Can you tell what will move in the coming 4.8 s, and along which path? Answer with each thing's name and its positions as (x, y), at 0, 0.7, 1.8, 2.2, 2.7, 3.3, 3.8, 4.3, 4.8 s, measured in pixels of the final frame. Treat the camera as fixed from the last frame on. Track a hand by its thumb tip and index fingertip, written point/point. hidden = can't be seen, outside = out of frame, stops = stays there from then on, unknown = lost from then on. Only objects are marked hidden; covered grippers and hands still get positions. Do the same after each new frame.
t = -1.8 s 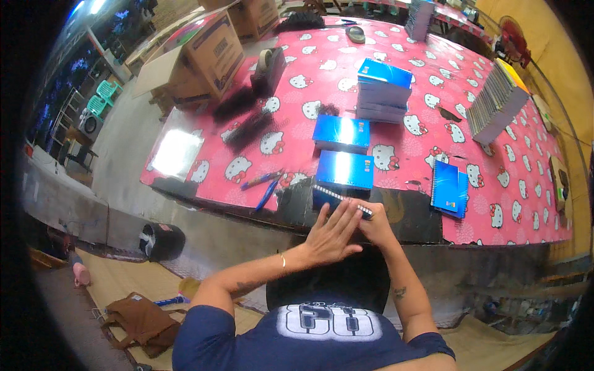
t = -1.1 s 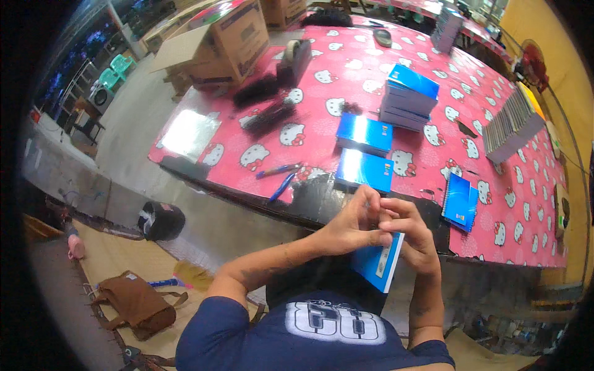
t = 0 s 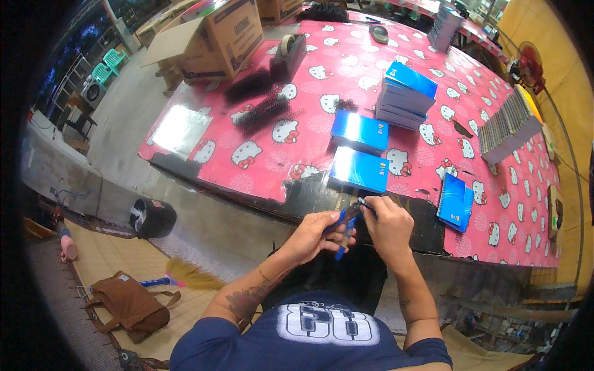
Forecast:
blue-handled pliers: (347, 221) (278, 169) (268, 169) stops
blue notebook: (366, 211) (457, 203) stops
left hand: (335, 212)/(349, 218) (288, 176)/(287, 163) (262, 304)/(259, 307) (272, 294)/(269, 291) (143, 370)/(148, 370) (424, 362)/(424, 364) (429, 337)/(427, 337) (353, 308)/(354, 306) (288, 289)/(287, 286)
right hand: (365, 208)/(370, 202) (474, 196)/(482, 193) (386, 315)/(381, 318) (352, 300)/(357, 297) (359, 291)/(354, 283) (387, 242)/(379, 233) (388, 226)/(376, 214) (367, 274)/(358, 266) (350, 300)/(353, 300)

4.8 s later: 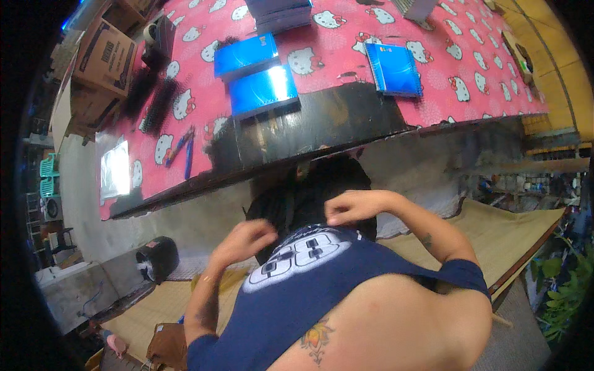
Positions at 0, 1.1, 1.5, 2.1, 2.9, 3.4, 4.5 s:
blue notebook: (263, 90) (263, 90) (263, 90) (263, 90) (260, 88) (285, 135) (286, 132)
left hand: (271, 246)/(270, 244) outside (269, 289)/(276, 285) (283, 248)/(280, 244) (260, 118)/(262, 96) (186, 98)/(179, 97) (238, 144)/(233, 132)
right hand: (336, 225)/(341, 223) (359, 216)/(358, 214) (395, 233)/(394, 229) (340, 208)/(341, 207) (312, 97)/(313, 82) (292, 137)/(288, 125) (295, 136)/(284, 126)

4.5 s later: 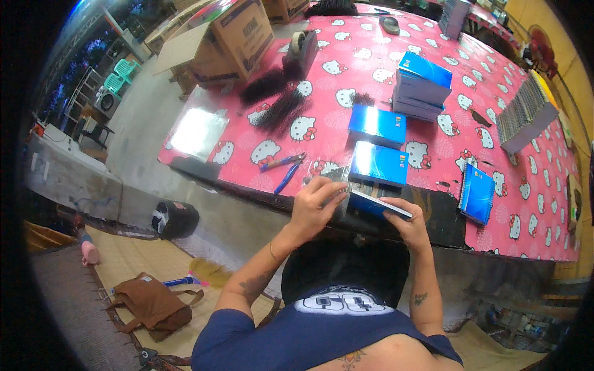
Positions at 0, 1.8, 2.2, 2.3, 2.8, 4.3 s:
blue notebook: (379, 206) (374, 205) (386, 208) (370, 201) (369, 198) (349, 199)
black spiral coil: (340, 189) (352, 190) (359, 191) (362, 192) (370, 192) (353, 197)
left hand: (342, 196)/(345, 185) (369, 230)/(361, 192) (382, 217)/(372, 174) (374, 245)/(370, 206) (381, 246)/(378, 206) outside/(432, 355)
right hand: (385, 214)/(381, 201) (381, 212)/(377, 197) (377, 212)/(375, 197) (375, 212)/(374, 196) (375, 209)/(376, 193) (359, 212)/(358, 197)

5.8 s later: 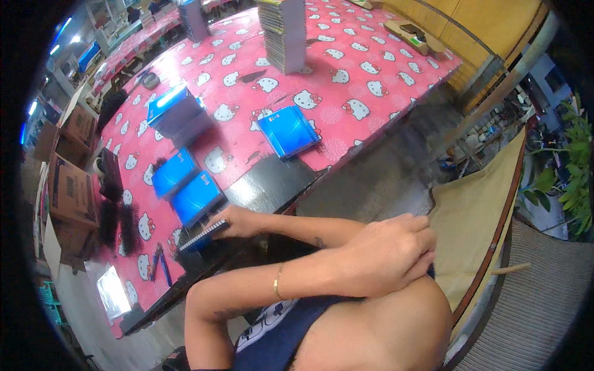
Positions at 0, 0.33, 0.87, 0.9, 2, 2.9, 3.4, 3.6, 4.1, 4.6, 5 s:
blue-handled pliers: (160, 261) (160, 261) (160, 261) (160, 261) (155, 262) (205, 255) (182, 260) (152, 259) (147, 269) stops
blue notebook: (204, 237) (204, 236) (201, 238) (211, 229) (210, 230) (214, 229) (221, 226) (285, 128) (278, 130) stops
blue notebook: (197, 198) (197, 198) (197, 198) (197, 198) (197, 198) (197, 198) (197, 198) (197, 198) (189, 201) (226, 214) (224, 217)
black spiral coil: (203, 234) (202, 232) (192, 238) (192, 238) hidden (197, 231) (244, 166) (263, 143) stops
left hand: (432, 259)/(431, 250) (413, 261)/(412, 271) (223, 223)/(219, 211) (202, 219)/(198, 209) (165, 257)/(156, 254) (200, 252)/(216, 244) (195, 264)/(190, 248) (163, 251)/(153, 244) (199, 227)/(192, 213) (140, 218)/(138, 218) (143, 219)/(135, 213)
right hand: (214, 241)/(206, 231) (215, 238)/(205, 230) (224, 232)/(219, 226) (224, 231)/(219, 227) (214, 225)/(204, 216) (210, 227)/(206, 221) (229, 216)/(221, 205) (286, 111)/(286, 99) (263, 154)/(255, 145) (235, 212)/(231, 196) (235, 217)/(226, 211)

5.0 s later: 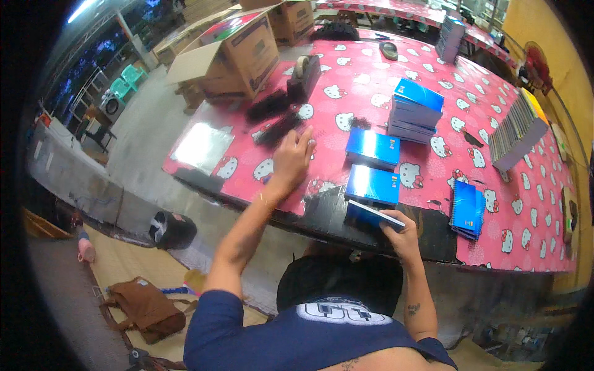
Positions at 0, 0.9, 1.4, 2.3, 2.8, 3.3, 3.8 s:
black spiral coil: (303, 136) (331, 207) (340, 202) (337, 205) (343, 207) (348, 209) (395, 202)
left hand: (312, 144)/(310, 132) (336, 214)/(340, 206) (345, 212)/(347, 201) (364, 248)/(356, 208) (377, 243)/(366, 203) (384, 244)/(380, 203) (386, 257)/(383, 215)
right hand: (382, 225)/(380, 214) (379, 227)/(376, 216) (380, 227)/(375, 217) (373, 231)/(372, 216) (369, 232)/(365, 218) (371, 230)/(369, 214) (367, 248)/(384, 216)

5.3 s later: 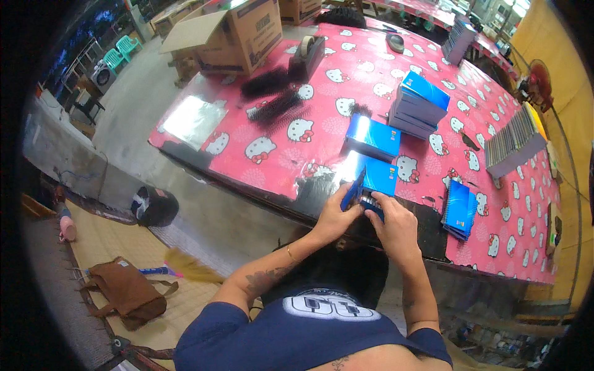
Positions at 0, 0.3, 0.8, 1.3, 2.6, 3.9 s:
blue-handled pliers: (354, 190) (343, 192) (347, 220) (293, 164) (286, 164) (286, 164)
blue notebook: (371, 205) (367, 205) (369, 208) (458, 207) (463, 208) (463, 208)
blue notebook: (373, 174) (373, 174) (373, 174) (373, 174) (378, 211) (379, 212)
black spiral coil: (368, 203) (366, 198) (366, 199) (444, 205) (449, 203) (449, 203)
black spiral coil: hidden hidden hidden hidden (326, 174) (346, 189)
left hand: (361, 205)/(359, 187) (350, 203)/(352, 192) (340, 212)/(351, 214) (298, 167)/(298, 150) (329, 183)/(332, 170) (350, 189)/(349, 186)
right hand: (369, 210)/(376, 200) (372, 206)/(376, 199) (371, 206)/(375, 199) (479, 194)/(479, 192) (378, 219)/(381, 209) (379, 218)/(381, 211)

